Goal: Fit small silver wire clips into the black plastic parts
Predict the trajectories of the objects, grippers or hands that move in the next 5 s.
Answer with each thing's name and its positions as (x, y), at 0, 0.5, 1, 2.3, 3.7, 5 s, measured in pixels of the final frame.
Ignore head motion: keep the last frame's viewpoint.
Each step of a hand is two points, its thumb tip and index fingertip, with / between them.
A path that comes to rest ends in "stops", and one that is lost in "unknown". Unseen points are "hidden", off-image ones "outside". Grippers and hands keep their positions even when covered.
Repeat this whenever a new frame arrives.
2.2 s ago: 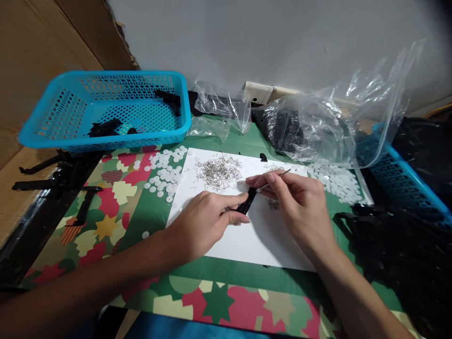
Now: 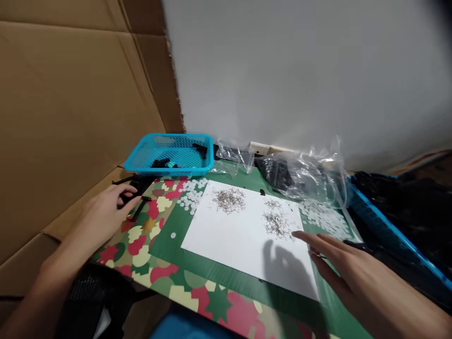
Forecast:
black plastic part: (138, 208) (140, 206) (201, 202) (232, 200) (241, 203) (239, 212)
left hand: (140, 195)/(136, 192) (145, 205)/(144, 204) (201, 204)/(204, 198) (229, 189)/(226, 187) (238, 209)/(235, 210) (239, 218)/(234, 216)
right hand: (311, 253)/(290, 234) (263, 209)/(255, 210) (238, 211)/(233, 214) (249, 214)/(247, 218) (253, 208)/(249, 210) (255, 208)/(250, 211)

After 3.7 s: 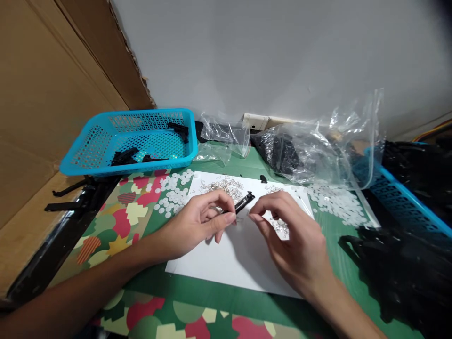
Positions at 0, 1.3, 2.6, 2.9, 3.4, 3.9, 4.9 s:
black plastic part: (240, 205) (237, 213) (235, 212) (238, 216) (238, 217) (239, 217) (237, 204)
thin metal pick tool: hidden hidden hidden (275, 193) (257, 189) (257, 192) hidden
left hand: (238, 216)/(233, 214) (239, 223)/(232, 218) (240, 216)/(238, 200) (242, 224)/(242, 211) (240, 223)/(243, 216) (237, 222)/(242, 221) (231, 204)/(238, 204)
right hand: (259, 211)/(253, 217) (258, 205)/(252, 209) (260, 201)/(252, 195) (279, 177)/(256, 176) (254, 182)/(240, 187) (249, 185)/(252, 202) (271, 200)/(266, 203)

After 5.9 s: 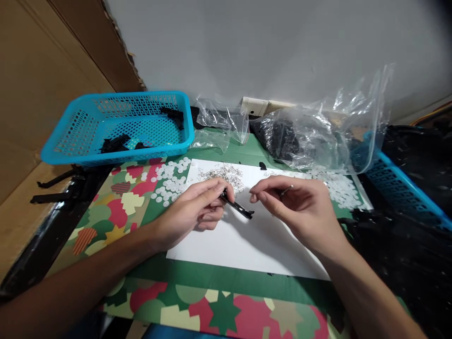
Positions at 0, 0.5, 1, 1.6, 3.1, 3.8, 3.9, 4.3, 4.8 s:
black plastic part: (237, 207) (241, 227) (239, 225) (240, 224) (242, 235) (240, 236) (240, 236) (241, 233) (241, 201)
left hand: (229, 183)/(231, 201) (244, 211)/(246, 212) (242, 204)/(236, 209) (240, 203)/(231, 211) (233, 200)/(230, 209) (233, 201)/(229, 211) (234, 202)/(230, 211) (231, 198)/(228, 209) (235, 203)/(231, 200)
right hand: (257, 193)/(253, 193) (248, 208)/(242, 201) (245, 206)/(239, 198) (243, 204)/(238, 204) (236, 214)/(235, 213) (233, 213)/(233, 212) (234, 213)/(232, 214) (238, 216)/(228, 216) (259, 206)/(252, 206)

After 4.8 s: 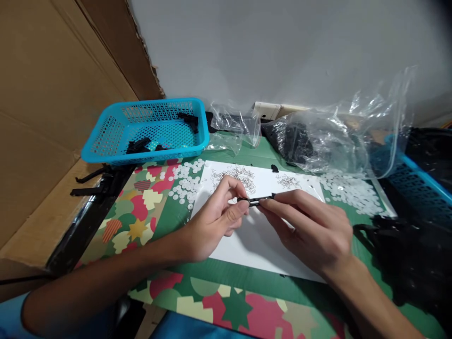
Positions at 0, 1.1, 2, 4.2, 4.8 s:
black plastic part: (254, 201) (247, 207) (232, 210) hidden hidden
left hand: (249, 202)/(245, 200) (239, 208)/(242, 212) (241, 210)/(244, 215) (155, 134)/(151, 126) (212, 119)/(218, 95)
right hand: (272, 206)/(265, 205) (255, 168)/(238, 188) (262, 182)/(256, 210) (321, 259)/(297, 241) (258, 204)/(256, 209)

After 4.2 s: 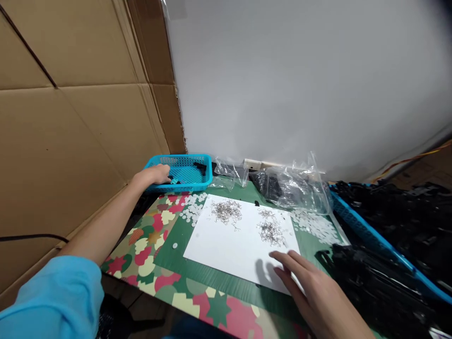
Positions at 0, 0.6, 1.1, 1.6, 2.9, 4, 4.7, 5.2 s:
black plastic part: hidden (211, 171) (227, 209) (230, 224) (231, 227) (238, 231) (238, 236) (240, 237)
left hand: (179, 174)/(177, 169) (213, 168)/(218, 158) (230, 203)/(232, 195) (233, 215)/(234, 208) (241, 229)/(242, 220) (236, 238)/(245, 218) (234, 238)/(246, 232) (234, 240)/(245, 237)
right hand: (281, 264)/(269, 256) (243, 227)/(242, 232) (252, 218)/(254, 219) (247, 224)/(246, 225) (245, 234)/(242, 231) (251, 228)/(252, 233) (250, 234)/(248, 235) (247, 232)/(248, 235)

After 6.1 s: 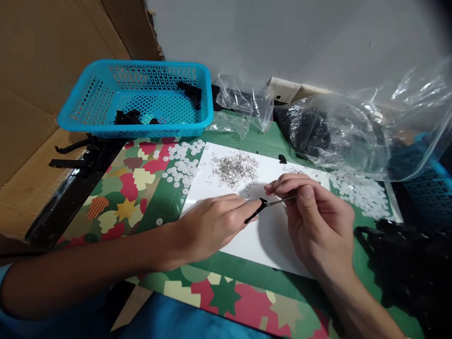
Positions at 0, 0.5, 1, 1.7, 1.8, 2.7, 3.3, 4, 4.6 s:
black plastic part: (256, 211) (257, 209) (257, 209) (257, 213) (278, 238) (234, 162) (247, 186) (245, 185) (241, 181)
thin metal pick tool: (282, 200) (284, 201) (292, 197) (309, 191) (323, 187) hidden hidden hidden hidden
left hand: (248, 214)/(262, 206) (235, 215)/(260, 206) (241, 214)/(260, 207) (256, 223)/(267, 211) (266, 250)/(279, 228) (241, 173)/(252, 163) (256, 198)/(258, 201) (252, 195)/(256, 197) (247, 190)/(251, 193)
right hand: (301, 185)/(280, 191) (278, 203)/(266, 197) (282, 197)/(277, 206) (299, 189)/(289, 205) (313, 182)/(299, 201) (263, 190)/(263, 197) (269, 191)/(265, 200) (264, 194)/(260, 198) (285, 193)/(282, 194)

